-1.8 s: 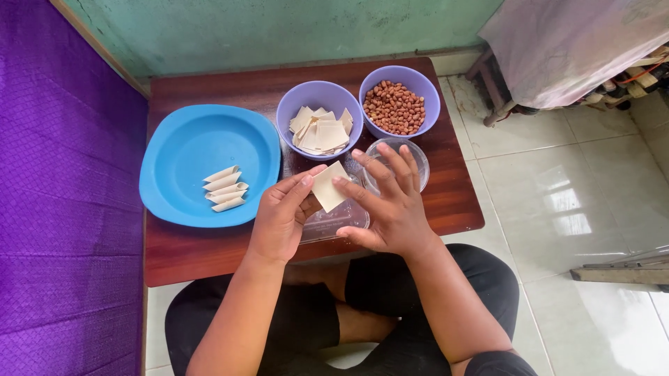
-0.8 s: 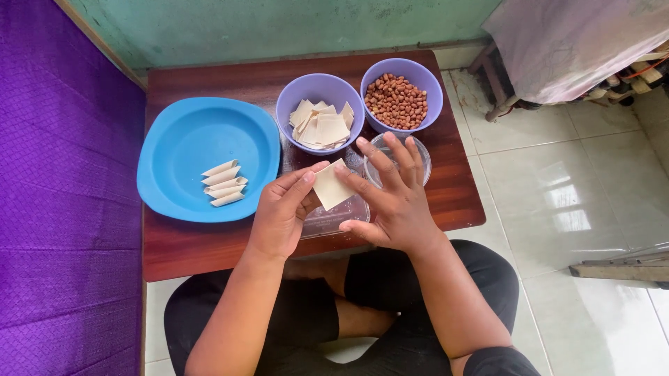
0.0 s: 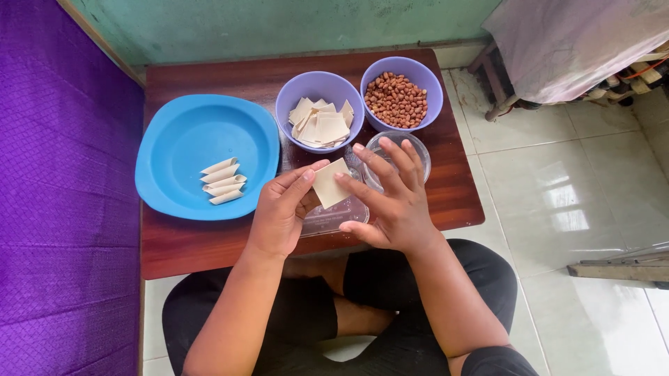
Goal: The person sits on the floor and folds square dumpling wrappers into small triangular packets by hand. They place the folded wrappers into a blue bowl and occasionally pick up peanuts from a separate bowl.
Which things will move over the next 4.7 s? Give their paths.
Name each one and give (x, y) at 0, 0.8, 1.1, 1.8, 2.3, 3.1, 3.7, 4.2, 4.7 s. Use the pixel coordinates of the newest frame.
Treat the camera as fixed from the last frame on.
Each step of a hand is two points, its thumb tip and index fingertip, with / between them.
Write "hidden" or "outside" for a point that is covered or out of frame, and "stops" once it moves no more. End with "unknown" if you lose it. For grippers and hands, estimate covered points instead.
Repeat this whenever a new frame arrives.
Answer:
square dumpling wrapper: (331, 183) (332, 183) (332, 184) (339, 187) (342, 180) (318, 176) stops
left hand: (311, 174)/(321, 159) (310, 174)/(320, 160) (310, 174)/(321, 162) (320, 179)/(329, 163) (320, 178)/(345, 163) (279, 165)/(316, 142) (276, 164)/(311, 148) (280, 165)/(312, 145) (280, 166)/(314, 142)
right hand: (335, 230)/(335, 176) (338, 233)/(337, 185) (324, 240)/(321, 192) (350, 199)/(354, 167) (351, 188)/(365, 154) (320, 222)/(318, 183) (320, 235)/(319, 185) (317, 243)/(315, 196) (316, 246)/(316, 195)

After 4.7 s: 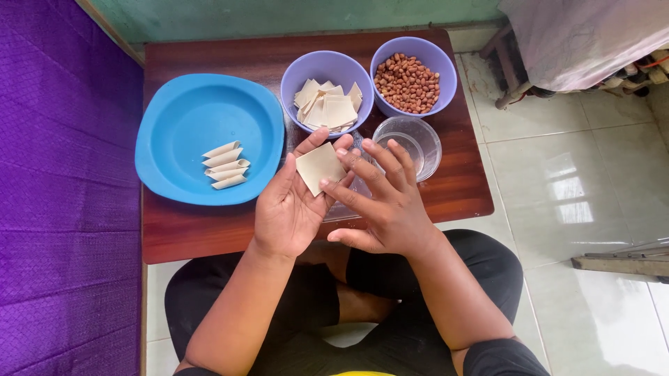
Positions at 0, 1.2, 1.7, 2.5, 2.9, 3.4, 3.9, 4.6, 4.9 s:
square dumpling wrapper: (321, 168) (324, 170) (323, 174) (325, 177) (327, 179) (330, 181) (332, 182) (318, 178) (316, 179)
left hand: (287, 153)/(322, 129) (290, 155)/(326, 132) (282, 153)/(328, 136) (294, 155)/(335, 137) (298, 159)/(336, 140) (304, 161)/(342, 141) (297, 157)/(343, 142) (295, 158)/(331, 136) (297, 161)/(332, 134)
right hand: (322, 238)/(324, 185) (325, 244)/(325, 189) (325, 234)/(323, 177) (322, 224)/(323, 172) (326, 223)/(325, 175) (322, 229)/(322, 170) (315, 243)/(312, 184) (314, 248)/(308, 188) (324, 230)/(323, 174)

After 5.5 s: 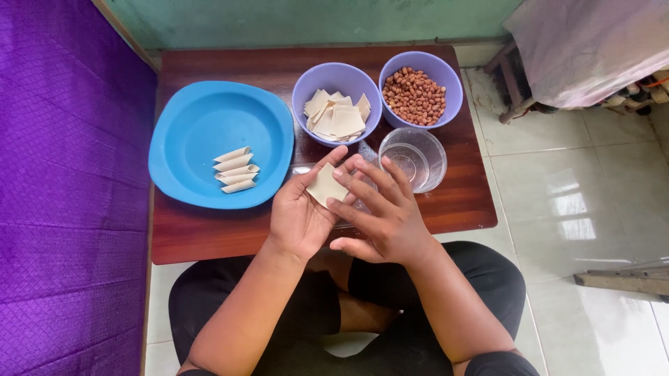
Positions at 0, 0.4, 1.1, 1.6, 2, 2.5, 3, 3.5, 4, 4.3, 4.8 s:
right hand: (326, 246)/(330, 202) (328, 243)/(335, 204) (325, 252)/(330, 211) (331, 246)/(339, 206) (331, 245)/(340, 205) (338, 235)/(347, 195) (328, 246)/(336, 204) (322, 256)/(326, 212) (324, 258)/(326, 213) (328, 254)/(331, 210) (333, 245)/(339, 205)

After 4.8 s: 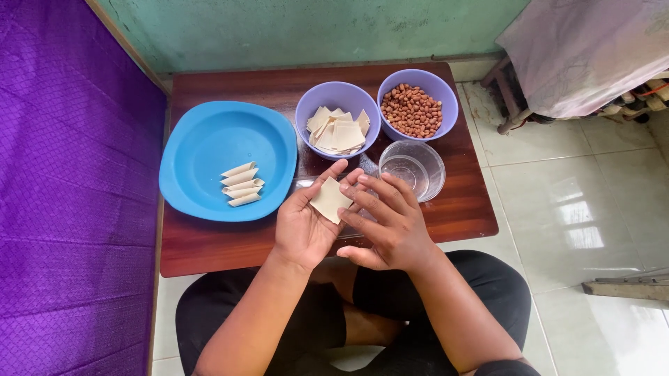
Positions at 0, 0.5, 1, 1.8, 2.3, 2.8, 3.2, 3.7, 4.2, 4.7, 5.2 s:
right hand: (334, 253)/(340, 214) (327, 262)/(333, 219) (336, 250)/(342, 209) (333, 248)/(339, 201) (322, 260)/(322, 205) (332, 237)/(335, 181) (334, 249)/(338, 202) (336, 246)/(341, 205) (341, 233)/(347, 192) (337, 242)/(341, 198) (337, 238)/(341, 194)

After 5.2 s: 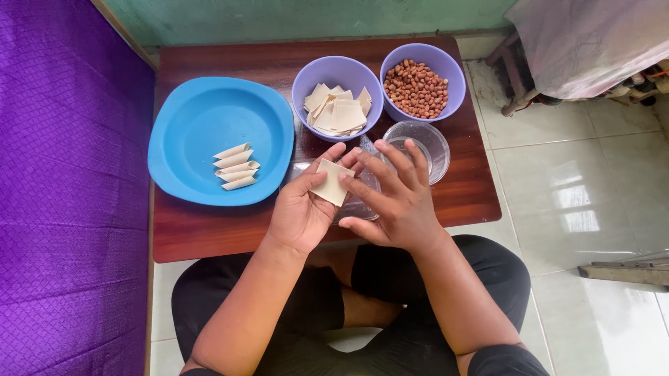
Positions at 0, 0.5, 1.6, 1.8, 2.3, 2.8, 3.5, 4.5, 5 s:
square dumpling wrapper: (332, 182) (337, 184) (396, 188) (398, 193) (375, 187) (382, 193) (389, 192) (390, 198) (390, 199)
left hand: (323, 172)/(340, 144) (326, 174)/(346, 144) (380, 215)/(384, 184) (388, 200)/(395, 166) (348, 170)/(372, 143) (361, 182)/(385, 153) (372, 185)/(390, 154) (373, 189)/(395, 161) (372, 189)/(396, 162)
right hand: (336, 222)/(340, 176) (353, 200)/(363, 153) (411, 187)/(418, 184) (411, 189)/(413, 179) (417, 204)/(414, 182) (393, 246)/(388, 188) (395, 257)/(390, 193) (398, 268)/(390, 202) (400, 269)/(392, 199)

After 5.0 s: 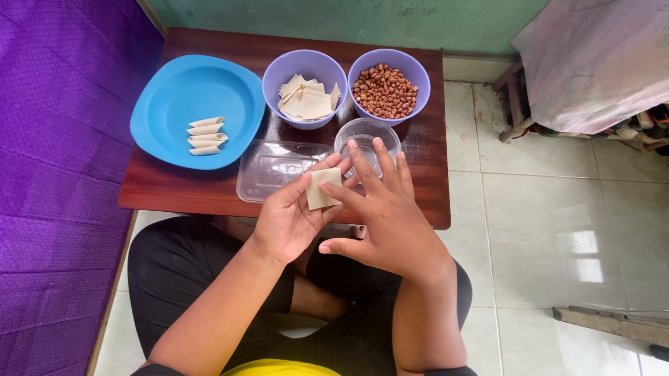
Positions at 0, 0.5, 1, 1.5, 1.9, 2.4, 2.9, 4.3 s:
square dumpling wrapper: (324, 188) (323, 190) (324, 193) (323, 199) (323, 199) (323, 199) (319, 198) (283, 180)
left hand: (305, 174)/(337, 156) (304, 175)/(336, 157) (308, 178)/(340, 158) (305, 180)/(337, 162) (305, 180)/(337, 163) (305, 180)/(340, 161) (302, 177)/(334, 159) (272, 177)/(288, 155)
right hand: (319, 253)/(322, 187) (319, 249)/(319, 180) (318, 258)/(314, 193) (315, 262)/(312, 209) (316, 260)/(311, 206) (320, 256)/(315, 193) (333, 203)/(348, 181) (299, 185)/(305, 187)

